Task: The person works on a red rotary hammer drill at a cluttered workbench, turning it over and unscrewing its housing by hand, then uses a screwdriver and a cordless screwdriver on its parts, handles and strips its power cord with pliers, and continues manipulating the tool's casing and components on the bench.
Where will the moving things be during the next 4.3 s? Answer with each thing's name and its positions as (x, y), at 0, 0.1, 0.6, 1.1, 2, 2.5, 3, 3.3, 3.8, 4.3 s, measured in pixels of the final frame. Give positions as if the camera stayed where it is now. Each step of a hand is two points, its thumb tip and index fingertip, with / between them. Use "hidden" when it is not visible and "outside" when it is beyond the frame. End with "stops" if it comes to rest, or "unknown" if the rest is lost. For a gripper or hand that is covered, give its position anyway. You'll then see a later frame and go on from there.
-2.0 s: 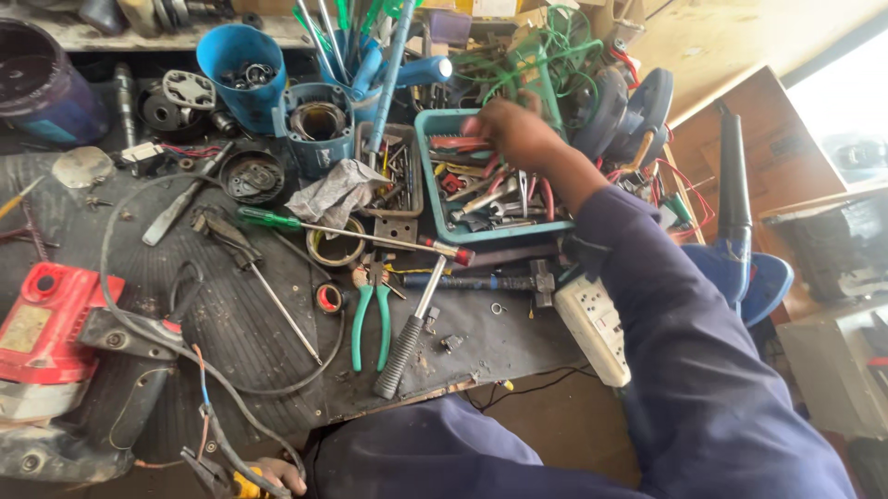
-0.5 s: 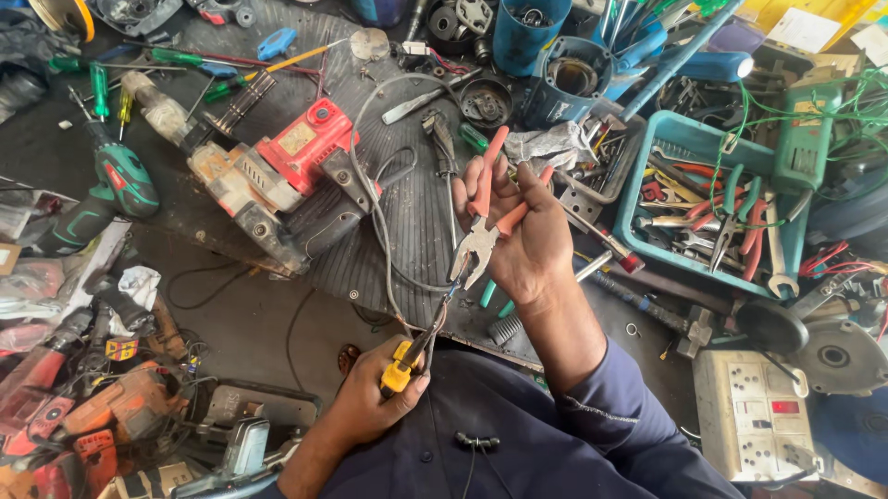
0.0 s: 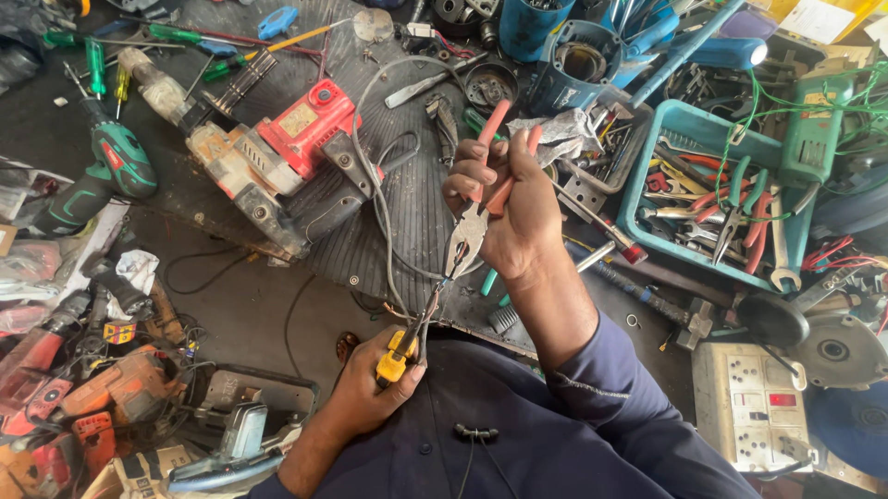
yellow-handled long-nose pliers: (398, 353) (397, 350) (384, 265) (386, 342) (369, 326) (285, 311) (241, 300) (205, 336) (218, 313) (291, 320)
red-handled combination pliers: (479, 208) (477, 203) (433, 74) (540, 119) (701, 187) stops
grey power cord: (388, 256) (387, 258) (381, 193) (384, 232) (386, 233) (372, 239) (307, 249) (292, 271) (289, 282) (304, 254)
left hand: (422, 369)/(411, 362) (419, 365)/(408, 356) (409, 302)/(407, 290) (409, 371)/(405, 358) (374, 346)/(372, 327) (285, 336)/(279, 292) (263, 337)/(282, 301) (252, 364)/(238, 328) (259, 336)/(236, 309) (303, 339)/(319, 307)
right hand: (528, 126)/(499, 147) (534, 115)/(498, 139) (434, 18)/(450, 37) unknown

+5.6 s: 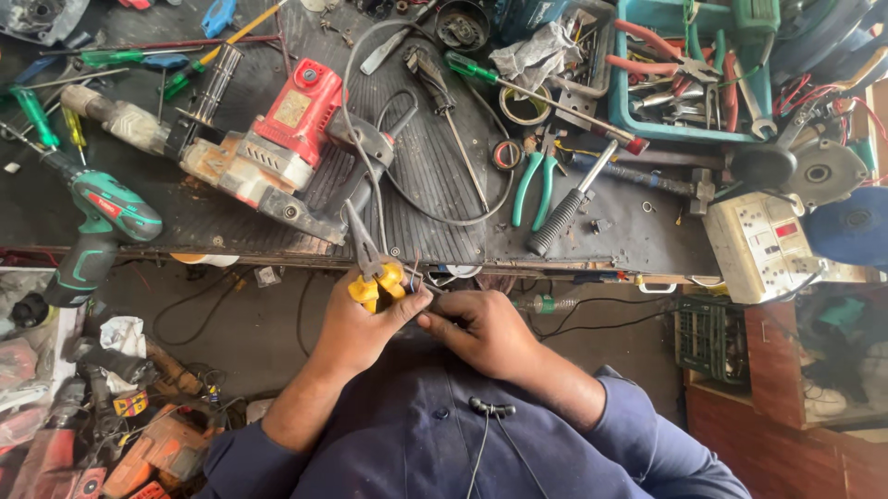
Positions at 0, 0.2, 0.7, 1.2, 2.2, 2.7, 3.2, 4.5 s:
yellow-handled long-nose pliers: (372, 273) (353, 265) (346, 264) (403, 296) (398, 285) (406, 285) (446, 270) (453, 107)
grey power cord: (380, 215) (380, 217) (380, 216) (381, 223) (378, 225) (379, 226) (374, 230) (453, 198)
left hand: (418, 298)/(402, 275) (410, 283)/(389, 266) (393, 273)/(379, 253) (414, 311)/(402, 279) (409, 301)/(401, 268) (394, 297)/(391, 271) (463, 272)/(451, 260) (562, 211)/(576, 184)
right hand: (429, 323)/(440, 321) (440, 304)/(430, 285) (431, 291)/(434, 283) (440, 275)/(445, 275) (436, 289)/(431, 282) (428, 293)/(434, 280) (450, 280)/(491, 277) (586, 233)/(577, 242)

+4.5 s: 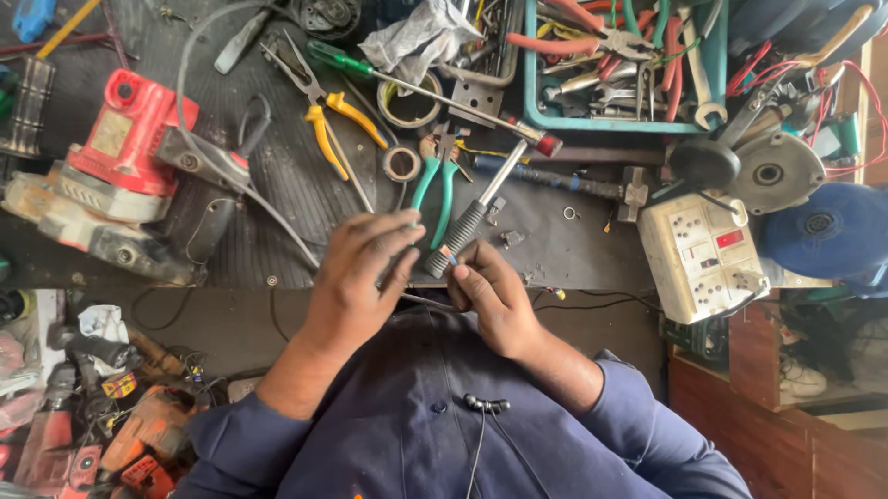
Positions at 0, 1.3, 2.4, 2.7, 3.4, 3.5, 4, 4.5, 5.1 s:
grey power cord: (291, 236) (257, 256) (235, 270) (235, 272) (241, 282) (245, 280) (238, 281) (236, 280) (288, 253)
left hand: (412, 252)/(414, 226) (219, 347)/(219, 333) (152, 343)/(164, 330) (169, 357)/(182, 343) (168, 370)/(176, 353) (183, 362)/(185, 347) (163, 365)/(167, 351) (162, 373)/(160, 345) (180, 287)/(157, 259)
right hand: (462, 266)/(456, 273) (283, 337)/(292, 334) (229, 355)/(237, 346) (220, 358)/(229, 349) (229, 365)/(233, 358) (217, 369)/(224, 364) (221, 369)/(228, 362) (224, 368)/(228, 359) (440, 306)/(438, 305)

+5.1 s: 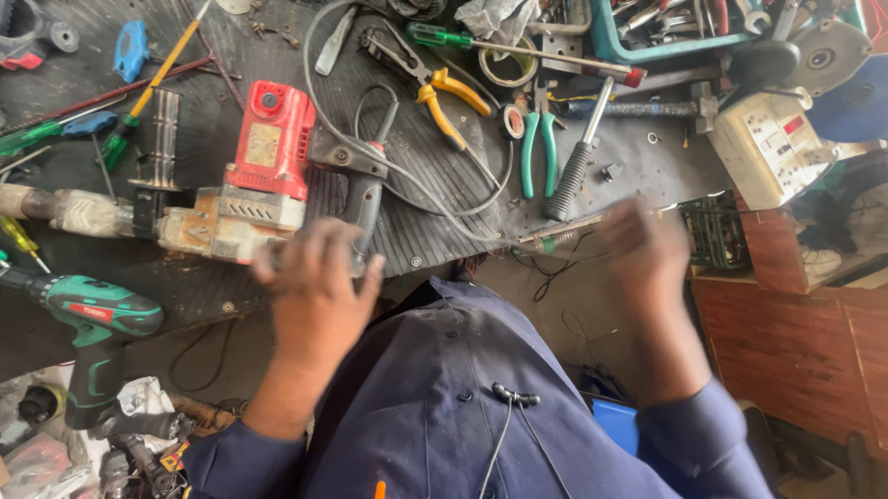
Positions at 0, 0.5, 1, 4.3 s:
red rotary hammer drill: (250, 211) (272, 204) (301, 216) (257, 199)
grey power cord: (451, 219) (629, 48) (622, 114) (604, 115)
left hand: (383, 265)/(361, 242) (364, 257)/(330, 236) (332, 261)/(300, 274) (353, 246)/(313, 249)
right hand: (622, 220)/(620, 219) outside (799, 122)/(799, 121) (766, 119)/(761, 123)

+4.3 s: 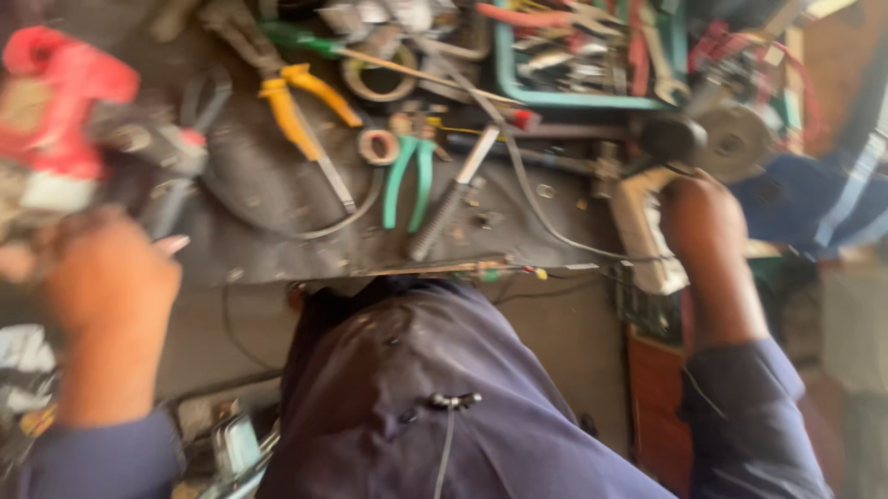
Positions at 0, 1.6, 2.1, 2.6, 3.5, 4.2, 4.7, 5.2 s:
red rotary hammer drill: (62, 166) hidden hidden hidden (2, 172) outside outside outside
grey power cord: (513, 155) (551, 203) (547, 203) (537, 196) (537, 146) (541, 145) (543, 146) (480, 146)
right hand: (669, 197)/(666, 199) (706, 273)/(711, 271) (701, 270)/(704, 269) (697, 272)/(697, 278) (690, 250)/(690, 243) (691, 253)/(697, 236) (693, 253)/(705, 234) (459, 323)/(442, 288)

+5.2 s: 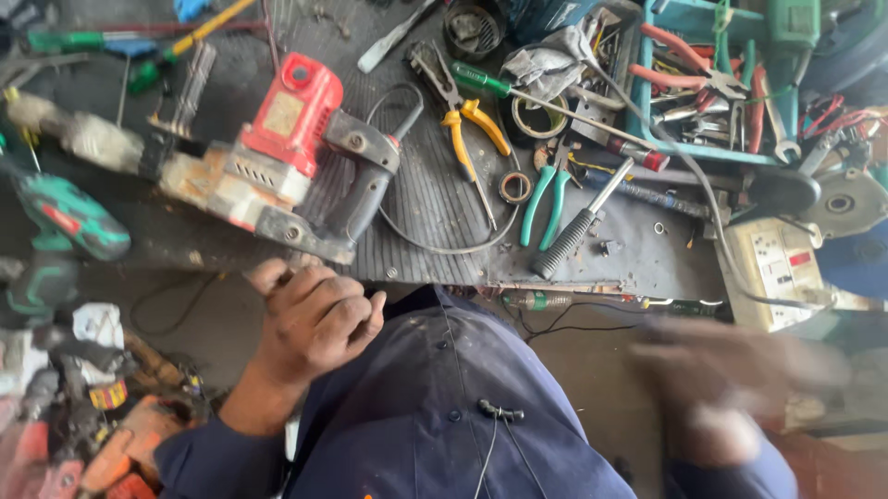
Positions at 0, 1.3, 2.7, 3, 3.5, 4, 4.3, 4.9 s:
red rotary hammer drill: (257, 172) (257, 172) (162, 164) (169, 137) (148, 101) (122, 87) (128, 60) (130, 56)
grey power cord: (705, 187) (626, 194) (658, 183) stops
left hand: (382, 289)/(358, 311) (240, 212)/(237, 198) (169, 231)/(139, 103) (180, 221)/(157, 85) (210, 216)/(200, 99) (278, 39)/(286, 31) (381, 31)/(372, 7) outside
right hand: (656, 330)/(652, 298) (449, 244)/(455, 242) (263, 235)/(284, 155) (250, 243)/(281, 113) (216, 228)/(227, 111) (200, 212)/(229, 93) (192, 188)/(228, 73) (195, 186)/(228, 65)

